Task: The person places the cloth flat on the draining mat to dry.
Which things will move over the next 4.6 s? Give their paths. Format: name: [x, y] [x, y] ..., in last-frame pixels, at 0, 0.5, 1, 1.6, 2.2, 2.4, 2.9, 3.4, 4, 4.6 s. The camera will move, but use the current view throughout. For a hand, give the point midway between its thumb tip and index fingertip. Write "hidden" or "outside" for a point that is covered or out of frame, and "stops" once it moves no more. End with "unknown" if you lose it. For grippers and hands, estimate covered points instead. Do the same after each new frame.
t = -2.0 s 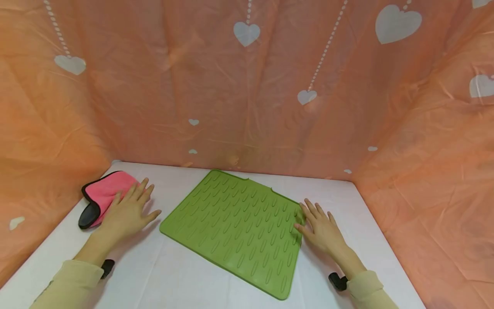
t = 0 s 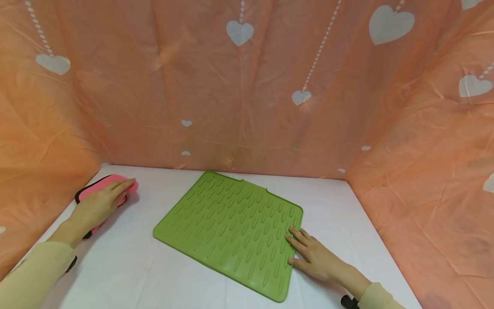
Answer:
pink cloth with black trim: [104, 188] [133, 192] [184, 184] [225, 208] [230, 205] [230, 204] [230, 214] [227, 214] [228, 212] [209, 210]
left hand: [128, 190] [134, 170] [184, 164] [241, 197] [247, 225] [247, 224] [226, 193] [211, 206] [216, 218] [184, 206]

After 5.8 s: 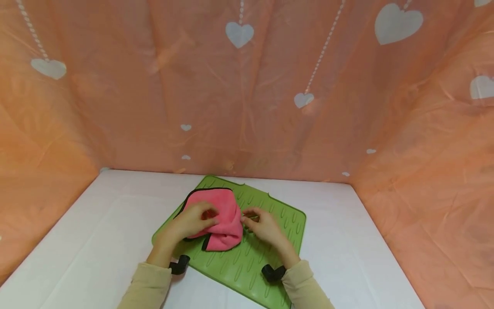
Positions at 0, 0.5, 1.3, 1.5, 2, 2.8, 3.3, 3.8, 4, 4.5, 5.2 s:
pink cloth with black trim: [218, 215] [216, 216] [209, 223] [209, 223] [208, 223] [210, 223] [215, 226] [217, 227] [217, 226] [220, 226] [227, 223]
left hand: [216, 219] [215, 223] [197, 229] [198, 227] [185, 209] [185, 216] [185, 218] [185, 212] [185, 212] [191, 214] [194, 191]
right hand: [238, 216] [234, 220] [212, 236] [214, 232] [230, 214] [232, 216] [245, 219] [257, 234] [255, 225] [251, 223] [267, 213]

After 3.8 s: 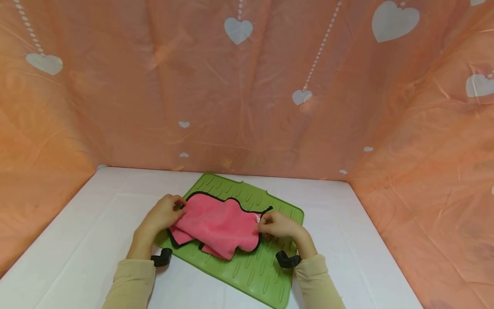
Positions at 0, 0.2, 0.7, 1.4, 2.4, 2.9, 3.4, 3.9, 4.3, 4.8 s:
pink cloth with black trim: [215, 224] [216, 224] [218, 224] [225, 220] [231, 212] stops
left hand: [183, 210] [184, 210] [190, 212] [193, 188] [205, 189] [205, 189] [206, 187] [200, 198] [197, 219] [196, 225]
right hand: [255, 231] [253, 222] [249, 221] [266, 210] [276, 204] [276, 205] [279, 202] [269, 197] [248, 218] [233, 245]

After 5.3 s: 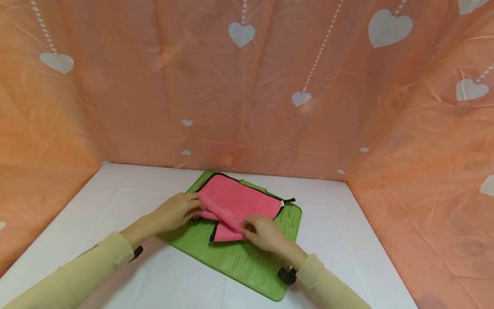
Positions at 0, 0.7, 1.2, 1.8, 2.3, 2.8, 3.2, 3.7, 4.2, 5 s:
pink cloth with black trim: [234, 205] [234, 200] [232, 200] [232, 197] [232, 196] [233, 197] [231, 207] [227, 218] [229, 219] [227, 215]
left hand: [198, 213] [201, 201] [203, 209] [201, 217] [201, 209] [195, 206] [184, 216] [177, 236] [207, 225] [256, 265]
right hand: [240, 231] [251, 212] [246, 203] [228, 218] [234, 211] [253, 213] [256, 235] [253, 256] [273, 214] [281, 204]

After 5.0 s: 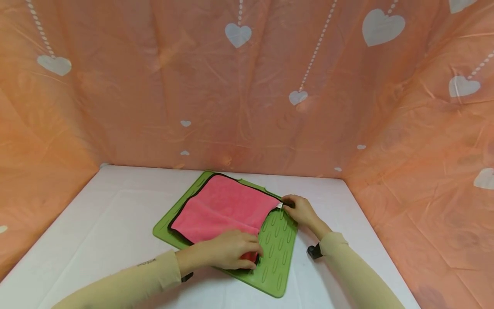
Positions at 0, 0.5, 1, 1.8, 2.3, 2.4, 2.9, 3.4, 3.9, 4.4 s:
pink cloth with black trim: [226, 215] [225, 215] [226, 215] [228, 220] [228, 221] [229, 222] stops
left hand: [256, 263] [254, 270] [251, 261] [254, 278] [239, 254] [231, 244] [189, 211] [177, 221] stops
right hand: [279, 203] [279, 203] [281, 198] [282, 199] [281, 201] [279, 205] [263, 245] [251, 269] [250, 276] [250, 274]

